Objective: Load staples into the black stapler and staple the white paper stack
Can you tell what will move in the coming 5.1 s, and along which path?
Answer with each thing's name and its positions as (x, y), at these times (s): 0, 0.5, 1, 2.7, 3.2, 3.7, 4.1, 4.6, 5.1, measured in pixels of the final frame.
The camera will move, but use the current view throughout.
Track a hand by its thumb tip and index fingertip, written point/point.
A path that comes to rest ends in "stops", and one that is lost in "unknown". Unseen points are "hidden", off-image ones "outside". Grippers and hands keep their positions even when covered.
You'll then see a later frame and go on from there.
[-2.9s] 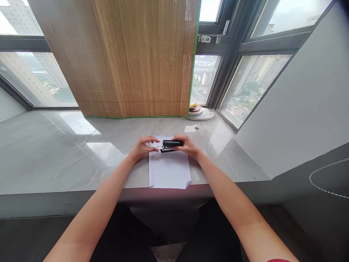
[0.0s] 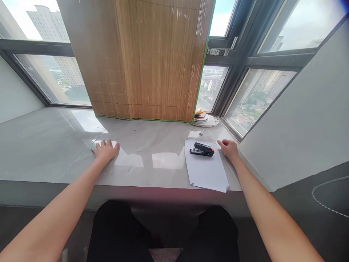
black stapler with orange button: (202, 150) (200, 150) (148, 147) (128, 145) stops
white paper stack: (206, 166) (205, 168) (148, 164) (128, 159) stops
smartphone with white cable: hidden hidden hidden hidden hidden outside (214, 235) (195, 235) (193, 233)
small silver staple strips: (201, 134) (199, 133) hidden (138, 130) stops
left hand: (119, 143)/(113, 139) (117, 144)/(112, 141) (111, 140)/(112, 141) (116, 142)/(111, 140) (116, 143)/(111, 140) stops
right hand: (218, 142)/(223, 148) (198, 142)/(197, 136) (152, 138)/(152, 134) unknown

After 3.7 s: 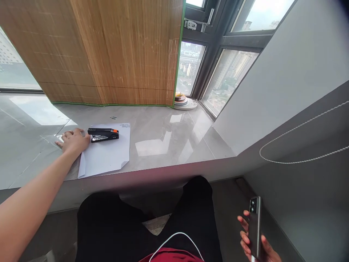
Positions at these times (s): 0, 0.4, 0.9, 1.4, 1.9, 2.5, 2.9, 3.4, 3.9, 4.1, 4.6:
smartphone with white cable: (255, 228) (195, 196) (180, 200) (178, 199) (178, 199) (178, 198) stops
right hand: (257, 225)/(243, 211) (199, 216)/(195, 188) (181, 222)/(178, 189) (180, 216)/(178, 186) (179, 214)/(178, 186) (179, 209)/(177, 187) (177, 226)/(177, 188) (180, 208)/(177, 186) (183, 202)/(178, 184) stops

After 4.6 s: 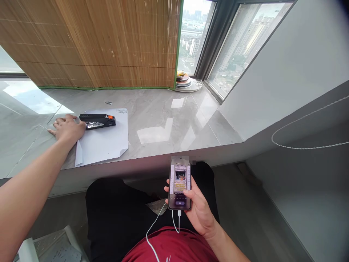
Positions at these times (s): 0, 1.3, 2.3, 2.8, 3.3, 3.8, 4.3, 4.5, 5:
right hand: (184, 188)/(179, 172) (184, 189)/(178, 171) (178, 194)/(176, 174) (179, 193)/(176, 175) (177, 189)/(173, 175) (182, 187)/(174, 174) (185, 185)/(175, 173) (186, 183)/(175, 171) (191, 177)/(175, 172)

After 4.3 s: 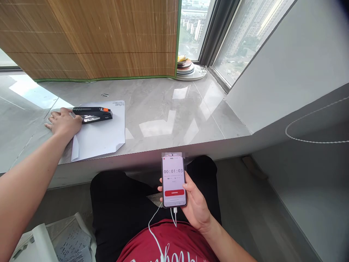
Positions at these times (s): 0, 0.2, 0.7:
right hand: (182, 182)/(172, 168) (184, 180)/(173, 167) (189, 174)/(173, 168)

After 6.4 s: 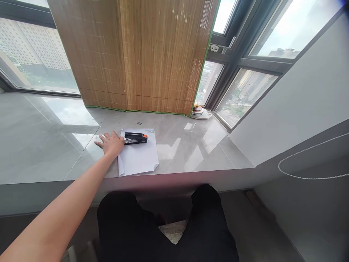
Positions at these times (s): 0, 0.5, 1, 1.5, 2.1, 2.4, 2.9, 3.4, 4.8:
black stapler with orange button: (136, 138) (136, 138) (136, 138) (133, 139) (170, 143) stops
white paper stack: (138, 153) (138, 153) (138, 153) (137, 155) (174, 157) (173, 155) stops
left hand: (119, 137)/(114, 135) (119, 137)/(113, 135) (116, 136)/(113, 135) (106, 145)/(101, 141) (105, 144)/(100, 143) (105, 143)/(99, 142) (106, 143)/(100, 142) (123, 135)/(129, 135) (166, 131)/(168, 131)

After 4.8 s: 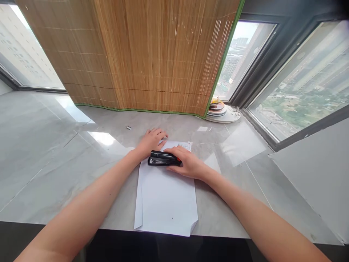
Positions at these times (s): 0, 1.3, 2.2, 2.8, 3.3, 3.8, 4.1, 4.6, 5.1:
black stapler with orange button: (165, 159) (174, 152) (175, 151) (188, 135) (185, 138) (185, 140) (191, 137) (171, 163) (172, 162)
short silver staple strip: hidden hidden hidden hidden hidden hidden (159, 136) (167, 139) (169, 136)
left hand: (164, 141)/(167, 139) (163, 137)/(169, 138) (154, 130)/(154, 125) (154, 123)/(156, 125) (162, 127)/(172, 134) (162, 129)/(167, 133) (163, 132)/(168, 131) (171, 136)/(172, 137) (172, 138)/(174, 130)
right hand: (168, 169)/(164, 155) (186, 148)/(178, 144) (187, 146)/(178, 142) (189, 142)/(189, 134) (184, 146)/(180, 143) (182, 149)/(178, 147) (191, 142)/(190, 134) (174, 168)/(171, 160) (186, 146)/(175, 142)

